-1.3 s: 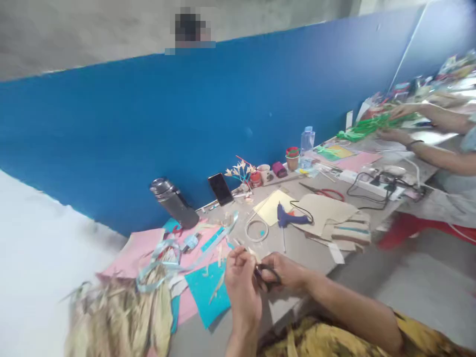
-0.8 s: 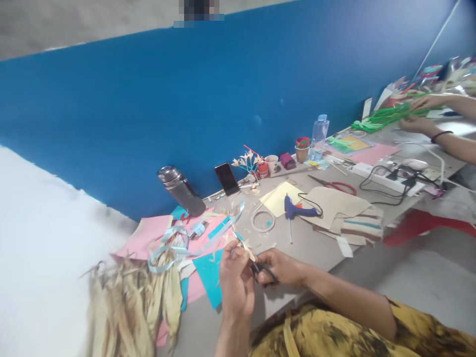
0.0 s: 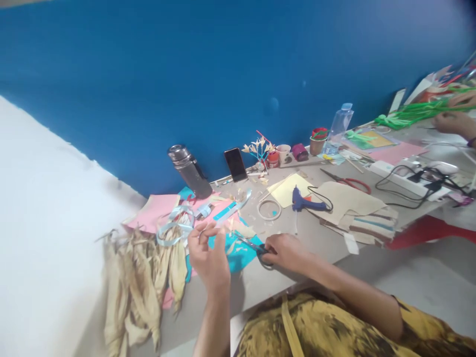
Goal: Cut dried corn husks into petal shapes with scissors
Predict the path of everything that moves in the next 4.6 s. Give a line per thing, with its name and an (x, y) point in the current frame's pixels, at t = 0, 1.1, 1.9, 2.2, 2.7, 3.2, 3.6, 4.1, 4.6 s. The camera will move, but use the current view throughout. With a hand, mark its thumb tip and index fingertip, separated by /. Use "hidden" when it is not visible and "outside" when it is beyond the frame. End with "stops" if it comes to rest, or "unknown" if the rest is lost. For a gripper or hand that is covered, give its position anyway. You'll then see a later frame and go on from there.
black-handled scissors: (257, 249) (279, 256) (279, 256) (279, 256) (279, 256) (279, 256) (279, 256) (279, 256) (256, 251)
small corn husk petal: (216, 229) (269, 242) (272, 240) (270, 236) (273, 241) (275, 246) (274, 240) (270, 237) (240, 234)
left hand: (222, 228)/(208, 225) (266, 237)/(266, 244) (272, 239)/(270, 250) (275, 238)/(272, 246) (275, 242)/(271, 249) (276, 245)/(274, 250) (273, 242)/(274, 249) (269, 241)/(267, 248) (243, 240)/(240, 243)
right hand: (266, 256)/(270, 256) (274, 243)/(276, 245) (273, 239)/(280, 244) (273, 236)/(272, 233) (274, 239)/(276, 235) (276, 244)/(278, 238) (278, 234)/(277, 236) (281, 231)/(281, 232) (265, 258)/(265, 252)

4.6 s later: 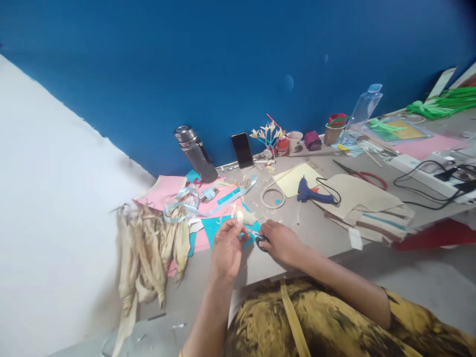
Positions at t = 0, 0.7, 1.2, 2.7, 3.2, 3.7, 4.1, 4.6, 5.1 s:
black-handled scissors: (254, 235) (271, 231) (266, 239) (266, 241) (266, 240) (266, 241) (267, 241) (267, 233) (268, 237)
small corn husk petal: (239, 217) (236, 217) (251, 216) (252, 217) (252, 217) (252, 218) (252, 218) (246, 218) (249, 222)
left hand: (242, 224)/(239, 226) (240, 223)/(236, 227) (256, 222)/(251, 227) (256, 224)/(251, 229) (256, 224)/(251, 228) (257, 225)/(251, 227) (256, 225)/(251, 228) (250, 224)/(246, 228) (252, 227)/(248, 231)
right hand: (264, 243)/(264, 237) (272, 246)/(267, 242) (264, 253)/(270, 254) (264, 253)/(271, 255) (264, 251)/(269, 256) (265, 252)/(269, 256) (263, 253)/(271, 255) (264, 246)/(280, 243) (268, 251)/(273, 255)

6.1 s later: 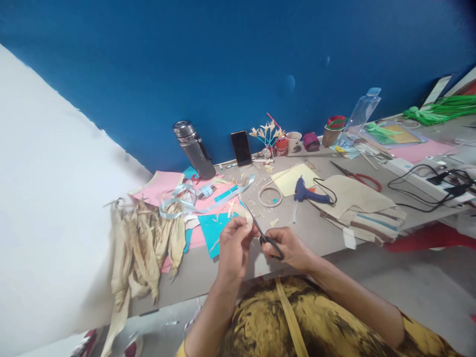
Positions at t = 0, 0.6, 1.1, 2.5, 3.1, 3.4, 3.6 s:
small corn husk petal: (248, 218) (247, 218) (255, 228) (258, 188) (259, 184) (260, 185) (251, 164)
left hand: (252, 224)/(247, 228) (249, 224)/(245, 227) (257, 235)/(252, 236) (258, 191)/(249, 203) (258, 181)/(257, 188) (260, 182)/(258, 190) (252, 164)/(250, 168)
right hand: (259, 248)/(269, 254) (266, 248)/(266, 237) (263, 235)/(264, 235) (261, 186)/(258, 186) (260, 179)/(262, 180) (263, 180)/(264, 183) (256, 190)/(258, 192)

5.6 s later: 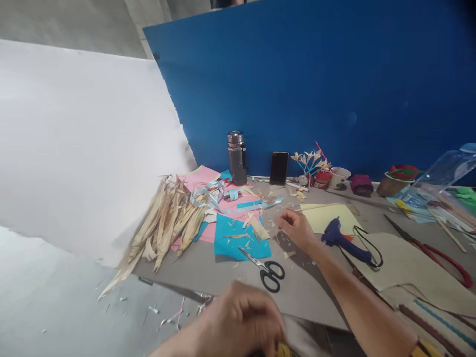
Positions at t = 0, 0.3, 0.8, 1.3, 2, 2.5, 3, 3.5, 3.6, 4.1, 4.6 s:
wide corn husk strip: (259, 229) (258, 227) (255, 226) (257, 225) (261, 224) (254, 227) (254, 222) (256, 223) (255, 222) (257, 222) (261, 199)
right hand: (275, 220)/(279, 227) (260, 240)/(264, 235) (269, 236)/(269, 236) (265, 230)/(269, 232) (263, 217)/(265, 220) (261, 226)/(264, 226) (267, 230)/(266, 231) (263, 228)/(267, 228) (260, 228)/(265, 220) (262, 226)/(270, 230) (277, 204)/(273, 207)

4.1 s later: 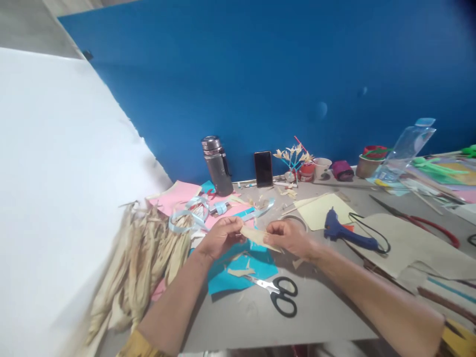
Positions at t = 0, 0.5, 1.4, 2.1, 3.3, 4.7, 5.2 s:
wide corn husk strip: (256, 236) (255, 208) (260, 256) (265, 262) (260, 244) (241, 218) (251, 230)
left hand: (246, 223)/(241, 229) (241, 217)/(239, 221) (260, 231)/(255, 240) (262, 234)/(254, 246) (259, 235)/(256, 244) (240, 218)/(240, 227) (252, 232)/(250, 221)
right hand: (262, 240)/(272, 242) (274, 210)/(270, 214) (258, 234)/(265, 242) (270, 235)/(265, 240) (264, 240)/(270, 246) (261, 234)/(266, 245) (264, 241)/(271, 250)

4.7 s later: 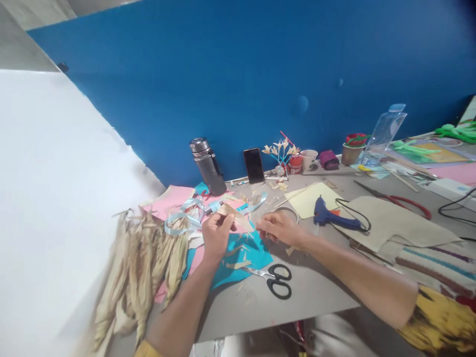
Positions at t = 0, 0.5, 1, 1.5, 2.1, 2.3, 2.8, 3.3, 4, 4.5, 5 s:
wide corn husk strip: (234, 215) (244, 225) (250, 222) (252, 230) (254, 227) (250, 231) (250, 220) (251, 222) (254, 231) (253, 241) (253, 252)
left hand: (233, 215)/(234, 223) (246, 227)/(243, 216) (241, 217)/(242, 223) (255, 233)/(248, 234) (247, 222)/(247, 225) (256, 230)/(249, 234) (235, 215)/(241, 219) (248, 221)/(248, 225) (253, 227)/(251, 230) (259, 231)/(253, 234) (254, 240)/(248, 246)
right hand: (254, 227)/(259, 238) (258, 235)/(265, 241) (264, 226)/(266, 231) (256, 231)/(262, 236) (258, 227)/(265, 233) (256, 231)/(262, 235) (264, 224)/(263, 230) (257, 223)/(260, 226) (258, 228)/(261, 235) (257, 233)/(266, 242) (256, 238)/(265, 247)

